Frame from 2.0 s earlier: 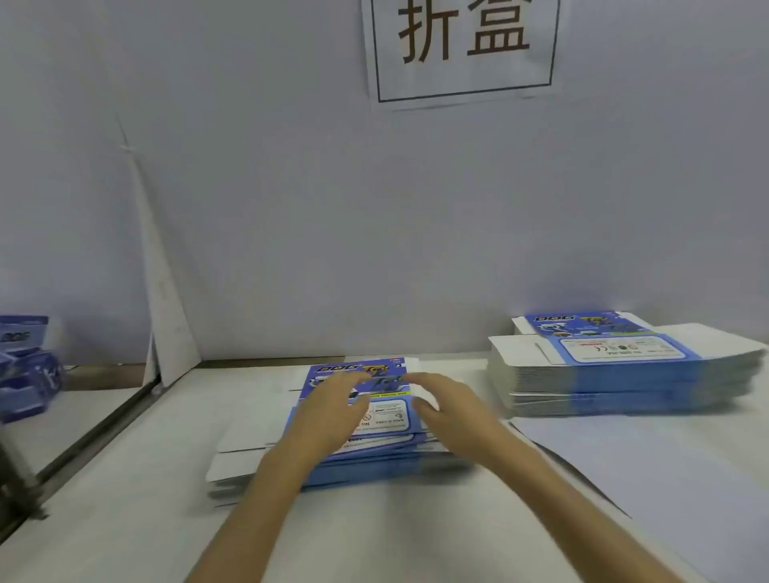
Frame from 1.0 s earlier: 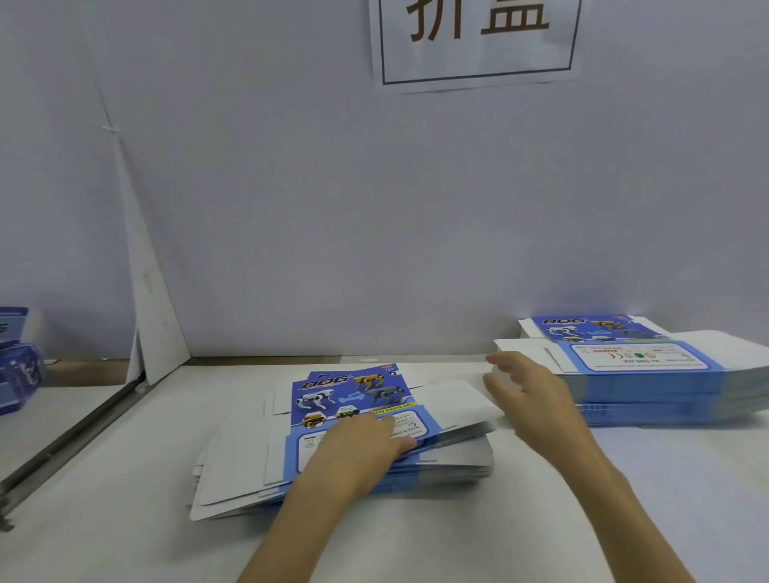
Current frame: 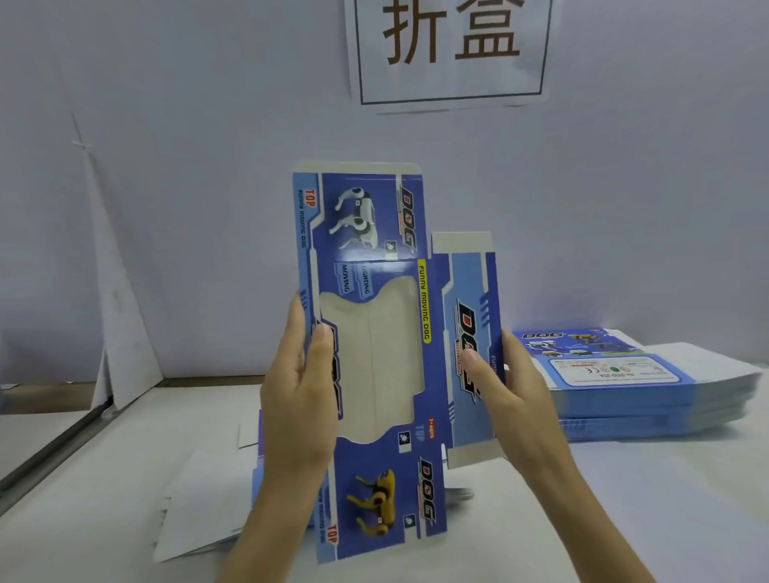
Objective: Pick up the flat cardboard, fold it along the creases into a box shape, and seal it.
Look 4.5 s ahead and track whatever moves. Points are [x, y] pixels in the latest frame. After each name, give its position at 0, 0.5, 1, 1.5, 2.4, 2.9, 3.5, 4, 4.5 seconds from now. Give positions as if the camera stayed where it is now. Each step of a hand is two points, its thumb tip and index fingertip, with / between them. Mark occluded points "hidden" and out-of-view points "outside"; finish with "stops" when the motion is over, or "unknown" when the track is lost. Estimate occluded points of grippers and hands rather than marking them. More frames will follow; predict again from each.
blue robot dog toy box: [382, 361] [394, 373] [423, 367] [423, 366] [433, 366] [408, 301] [392, 345] [416, 376] [435, 408]
left hand: [319, 324]/[296, 281] [324, 327]/[306, 290] [386, 349]/[351, 304] [351, 345]/[347, 335] [359, 348]/[351, 338] [436, 353]/[384, 265] [337, 340]/[345, 334] [389, 377]/[376, 333] [402, 392]/[381, 326]
right hand: [468, 353]/[466, 336] [443, 358]/[452, 342] [451, 367]/[450, 369] [467, 359]/[454, 353] [478, 364]/[463, 359] [449, 352]/[420, 304] [466, 351]/[483, 296] [489, 358]/[476, 295] [484, 378]/[496, 275]

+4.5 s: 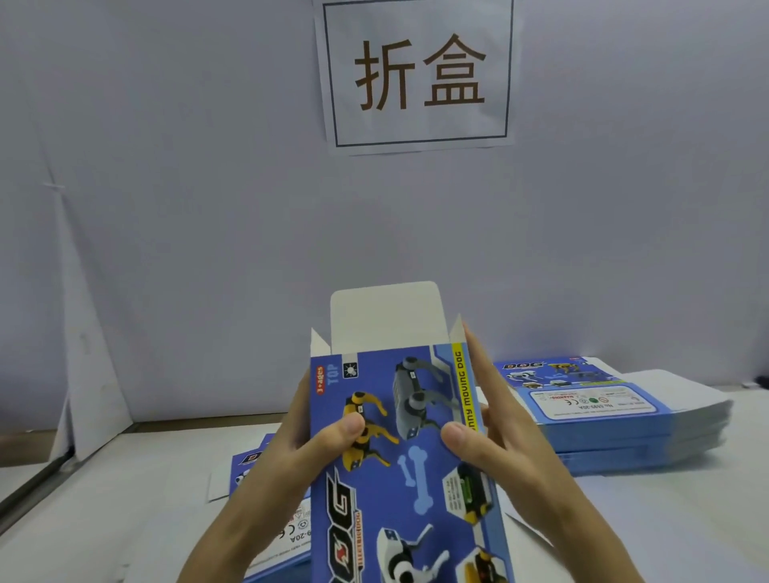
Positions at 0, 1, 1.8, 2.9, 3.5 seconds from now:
blue robot dog toy box: [402, 463] [411, 468] [387, 466] [390, 484] [388, 472]
left hand: [367, 448]/[351, 371] [367, 470]/[350, 359] [354, 448]/[332, 353] [330, 430]/[319, 431] [321, 395]/[311, 343]
right hand: [450, 430]/[462, 320] [459, 457]/[462, 331] [444, 448]/[441, 364] [440, 458]/[428, 391] [439, 440]/[440, 365]

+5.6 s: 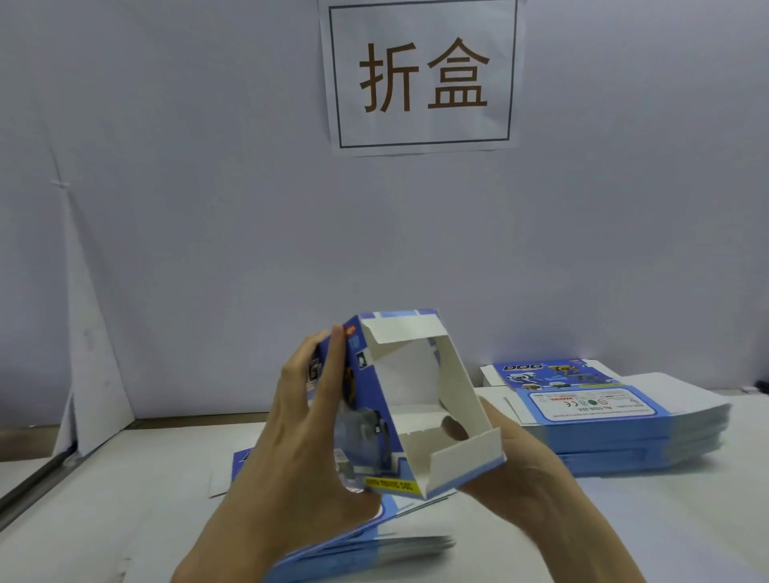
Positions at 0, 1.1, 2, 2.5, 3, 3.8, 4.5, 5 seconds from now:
blue robot dog toy box: [396, 406] [375, 399] [374, 402] [347, 398] [345, 399] [346, 401] [317, 386] [332, 396]
left hand: [390, 429]/[348, 321] [378, 487]/[347, 333] [379, 487]/[353, 331] [395, 476]/[357, 336] [393, 483]/[361, 343] [388, 488]/[354, 344] [375, 456]/[322, 328] [376, 483]/[364, 337]
right hand: [439, 402]/[432, 426] [540, 353]/[503, 331] [523, 359]/[500, 340] [450, 377]/[438, 333] [445, 370]/[430, 339] [405, 416]/[413, 341] [391, 407]/[391, 343] [423, 415]/[439, 321]

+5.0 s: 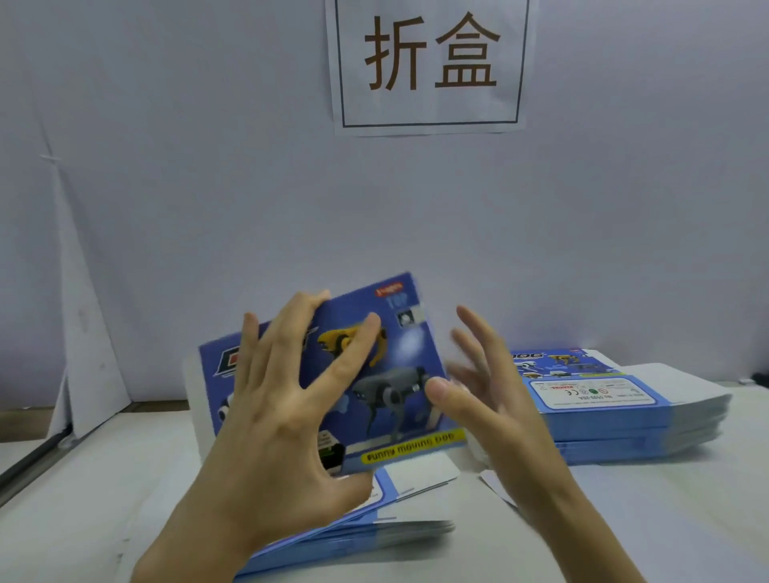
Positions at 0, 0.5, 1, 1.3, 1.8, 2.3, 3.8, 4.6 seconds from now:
blue robot dog toy box: [336, 379] [373, 340] [392, 416] [392, 424] [389, 429] [388, 434] [403, 365] [407, 405]
left hand: [380, 466]/[370, 319] [280, 354]/[299, 338] [376, 404]/[333, 323] [330, 358]/[329, 377] [338, 367]/[335, 369] [308, 367]/[336, 371] [477, 478]/[340, 325] [431, 417]/[368, 305]
right hand: [431, 398]/[447, 304] [439, 401]/[441, 334] [462, 344]/[442, 349] [462, 355]/[453, 376] [464, 360]/[441, 378] [453, 377]/[441, 398] [460, 398]/[464, 375] [465, 383]/[457, 400]

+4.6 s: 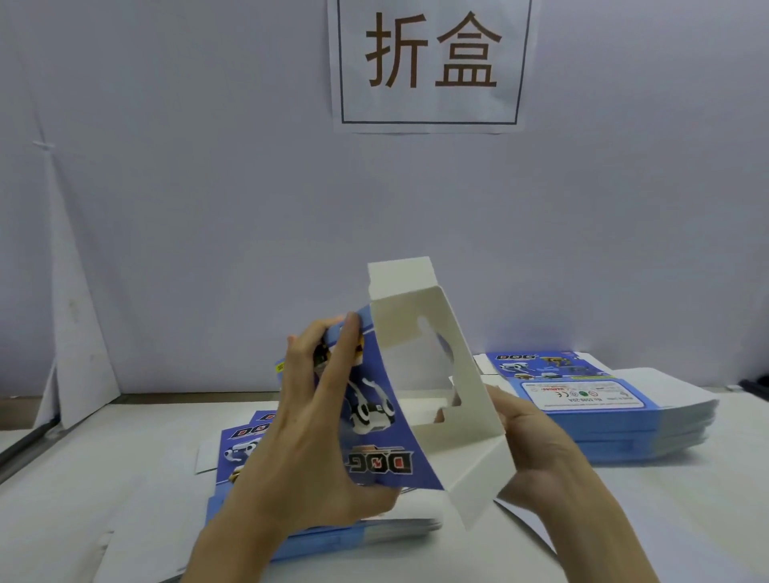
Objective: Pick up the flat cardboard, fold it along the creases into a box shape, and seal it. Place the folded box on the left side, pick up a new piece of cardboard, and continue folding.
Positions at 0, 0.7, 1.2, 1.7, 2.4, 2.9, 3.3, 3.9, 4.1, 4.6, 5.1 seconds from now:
blue robot dog toy box: [396, 403] [369, 395] [375, 405] [366, 397] [355, 418] [374, 387] [365, 367] [321, 382] [159, 322] outside outside
blue robot dog toy box: [240, 475] [240, 475] [240, 475] [240, 475] [240, 475] [240, 475] [240, 475] [240, 475] [240, 475] [240, 475] [234, 460]
left hand: [420, 415]/[361, 302] [388, 476]/[361, 318] [405, 481]/[381, 338] [396, 469]/[362, 331] [334, 366]/[318, 342] [339, 376]/[348, 378] [348, 372]/[338, 333] [279, 419]/[283, 406] [95, 323]/[131, 338] [318, 510]/[312, 432] [310, 493]/[314, 453]
right hand: [456, 382]/[447, 399] [502, 356]/[518, 327] [531, 347]/[509, 336] [495, 350]/[493, 331] [360, 483]/[420, 323] [409, 408]/[448, 318] [385, 429]/[406, 336] [383, 411]/[388, 361] [384, 438]/[380, 377] [349, 472]/[340, 448] [374, 458]/[377, 404]

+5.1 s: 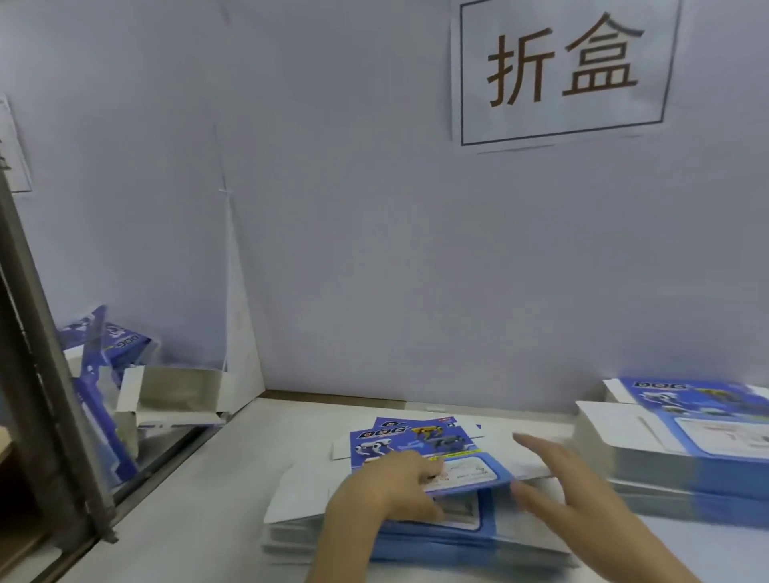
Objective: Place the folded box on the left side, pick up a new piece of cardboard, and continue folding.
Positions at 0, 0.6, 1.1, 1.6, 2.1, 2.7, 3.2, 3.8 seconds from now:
blue robot dog toy box: [421, 463] [491, 421] [513, 377] [557, 392] [603, 399] [622, 403] stops
left hand: [442, 503]/[440, 464] [457, 395]/[446, 431] [392, 336]/[392, 301] [451, 350]/[399, 298] [497, 368]/[446, 310] [476, 390]/[455, 365] stops
right hand: [509, 479]/[508, 424] [546, 437]/[568, 390] [592, 395]/[582, 361] [570, 402]/[587, 349] [520, 415]/[525, 395] [592, 418]/[571, 401] [601, 425]/[577, 403] [599, 424]/[578, 402]

